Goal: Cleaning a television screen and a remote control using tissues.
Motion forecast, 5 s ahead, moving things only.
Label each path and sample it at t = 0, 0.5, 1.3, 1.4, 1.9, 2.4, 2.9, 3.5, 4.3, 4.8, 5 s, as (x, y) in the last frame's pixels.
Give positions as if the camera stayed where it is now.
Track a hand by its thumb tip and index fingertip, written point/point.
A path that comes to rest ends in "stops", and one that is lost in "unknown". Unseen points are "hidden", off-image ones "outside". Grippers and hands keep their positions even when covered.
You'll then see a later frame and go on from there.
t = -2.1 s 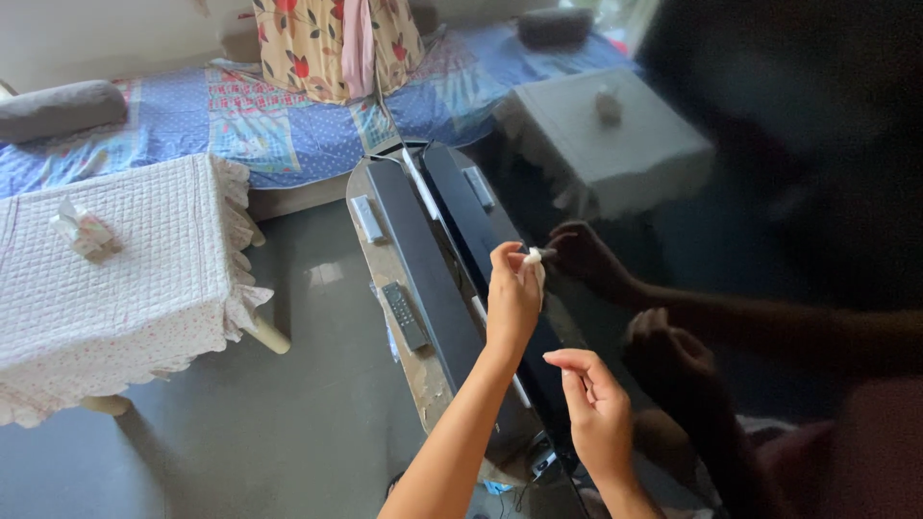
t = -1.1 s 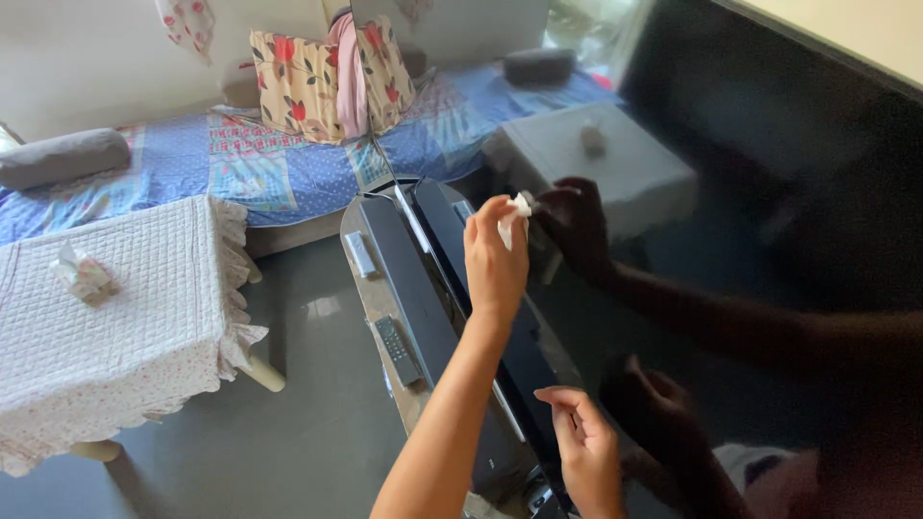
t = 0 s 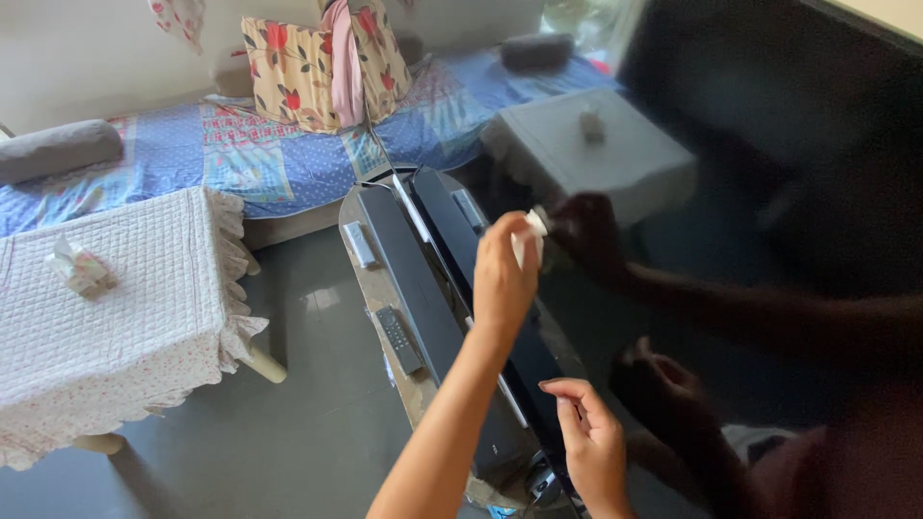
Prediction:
crumpled white tissue: (531, 234) (519, 188) (462, 351) (452, 352) (426, 336) (379, 318) (404, 318) (408, 310) (251, 256) (184, 203) (208, 151)
black remote control in clear plastic sleeve: (398, 340) (398, 340) (398, 340) (398, 340) (398, 340) (398, 340) (398, 340) (394, 331) (309, 284) (263, 247) (254, 240)
left hand: (532, 238)/(519, 217) (523, 193)/(511, 166) (458, 343)/(443, 327) (446, 341)/(431, 325) (412, 323)/(400, 306) (368, 306)/(368, 297) (377, 334)/(375, 337) (393, 331)/(375, 330) (282, 286)/(287, 267) (211, 241)/(230, 228) (200, 235)/(217, 211)
right hand: (561, 397)/(548, 387) (564, 403)/(548, 390) (546, 402)/(533, 394) (530, 395)/(515, 387) (441, 353)/(445, 330) (386, 312)/(387, 303) (410, 312)/(411, 302) (413, 304)/(414, 297) (261, 263)/(252, 255) (197, 212)/(187, 200) (215, 162)/(205, 153)

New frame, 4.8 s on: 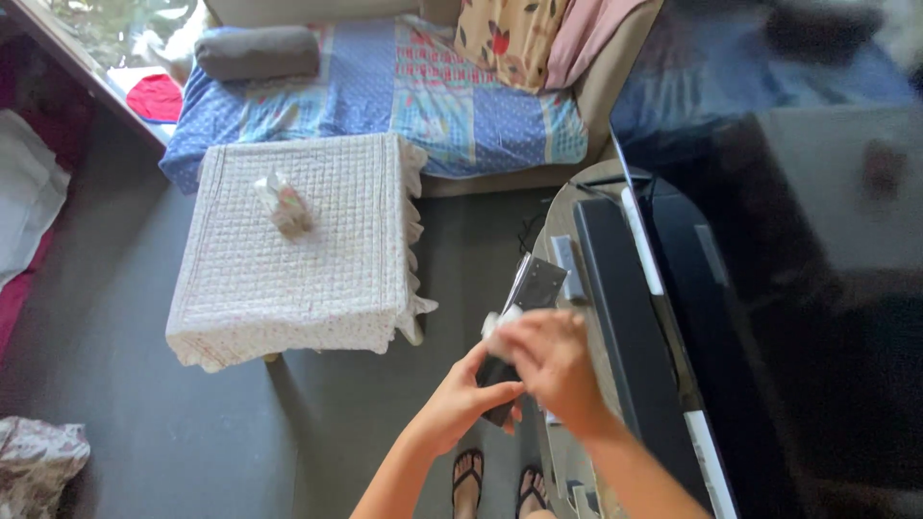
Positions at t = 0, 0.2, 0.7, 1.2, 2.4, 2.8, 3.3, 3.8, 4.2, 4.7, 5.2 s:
crumpled white tissue: (499, 326) (548, 263) (604, 254) (578, 301) (633, 320) (591, 360) (541, 361) (479, 388) (468, 341) (476, 273) (520, 241)
black remote control in clear plastic sleeve: (519, 340) (521, 341) (523, 325) (531, 315) (568, 330) (556, 316) (514, 310) (504, 305) (492, 311) (513, 336) (509, 346)
left hand: (520, 384)/(518, 341) (525, 394)/(521, 330) (518, 395)/(516, 319) (522, 360)/(526, 343) (538, 343)/(547, 372) (526, 326)/(545, 350) (502, 282)/(529, 269) (476, 288)/(540, 268) (467, 291)/(522, 267) (484, 291)/(538, 286) (506, 318)/(551, 320)
right hand: (512, 341)/(507, 326) (551, 279)/(545, 267) (614, 263)/(607, 244) (609, 289)/(592, 265) (629, 262)/(613, 269) (580, 314)/(570, 323) (530, 358)/(538, 300) (494, 403)/(477, 349) (488, 358)/(467, 308) (498, 285)/(480, 248) (525, 251)/(511, 231)

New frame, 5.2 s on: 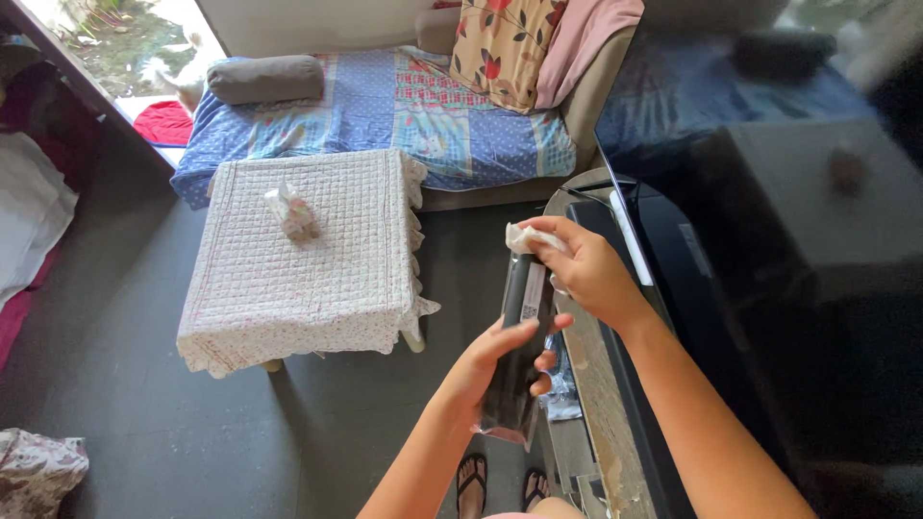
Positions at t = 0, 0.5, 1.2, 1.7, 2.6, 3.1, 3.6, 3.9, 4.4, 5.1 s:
crumpled white tissue: (528, 239) (548, 358) (552, 389) (555, 396) (562, 399) (561, 397) (564, 390) (596, 383) (643, 406) (672, 399)
black remote control in clear plastic sleeve: (519, 340) (496, 313) (512, 320) (514, 318) (519, 320) (513, 318) (518, 313) (513, 314) (514, 348) (531, 352)
left hand: (517, 309)/(558, 311) (469, 273)/(517, 266) (502, 283)/(527, 277) (507, 279)/(529, 287) (512, 281)/(534, 297) (503, 277)/(523, 294) (508, 269)/(530, 292) (503, 272)/(527, 290) (508, 312)/(533, 319) (513, 312)/(552, 320)
right hand: (533, 247)/(519, 231) (557, 357)/(538, 342) (524, 405)/(534, 394) (525, 408)/(527, 389) (525, 397)/(533, 393) (532, 392)/(542, 388) (528, 392)/(522, 375) (562, 358)/(563, 353) (648, 392)/(648, 372) (571, 400)/(560, 385)

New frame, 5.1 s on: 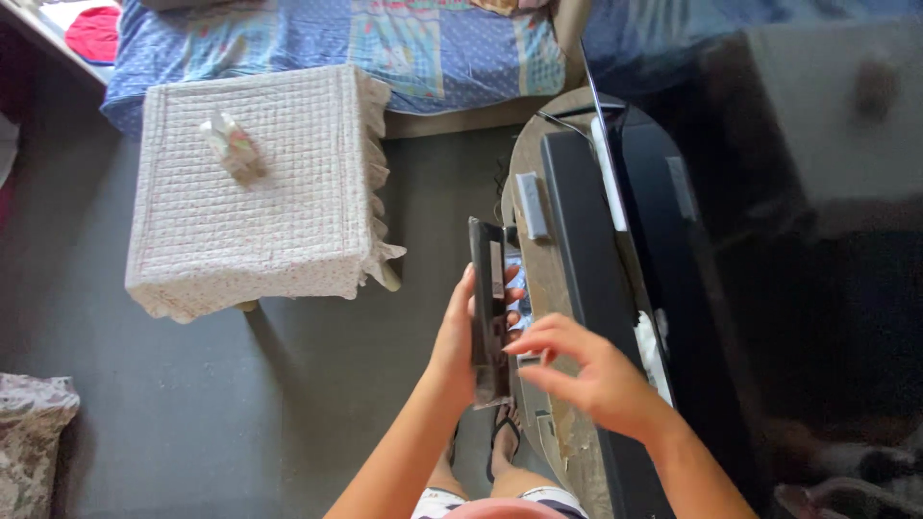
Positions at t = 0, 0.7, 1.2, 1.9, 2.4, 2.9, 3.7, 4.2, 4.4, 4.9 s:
black remote control in clear plastic sleeve: (489, 311) (459, 309) (463, 301) (463, 285) (471, 289) (486, 297) (485, 298) (467, 300) stops
left hand: (467, 267)/(516, 272) (438, 265)/(479, 264) (439, 257)/(483, 259) (431, 242)/(472, 244) (440, 236)/(502, 233) (461, 245)/(527, 247) (462, 245)/(519, 253) (435, 242)/(499, 235) (431, 245)/(498, 232) (426, 242)/(494, 226)
right hand: (529, 369)/(517, 351) (471, 392)/(478, 380) (475, 382)/(471, 371) (502, 367)/(505, 370) (480, 413)/(477, 373) (492, 372)/(499, 357) (485, 384)/(484, 371) (513, 389)/(518, 364) (508, 381)/(510, 362) (516, 353)/(512, 347)

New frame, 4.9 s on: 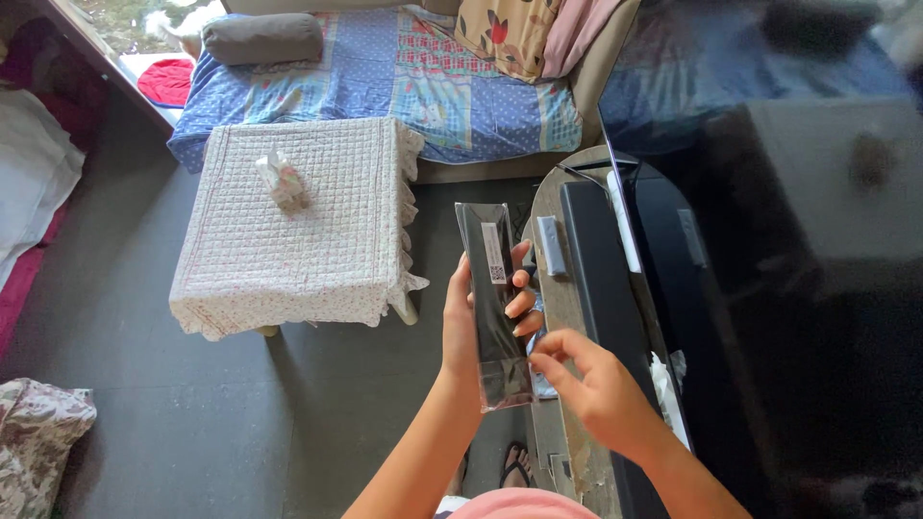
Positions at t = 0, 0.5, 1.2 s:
black remote control in clear plastic sleeve: (495, 307) (509, 283) (517, 313)
left hand: (466, 257)/(525, 246) (469, 264)/(485, 257) (479, 271)/(517, 261)
right hand: (540, 363)/(536, 359) (552, 343)/(546, 312) (589, 340)/(557, 340)

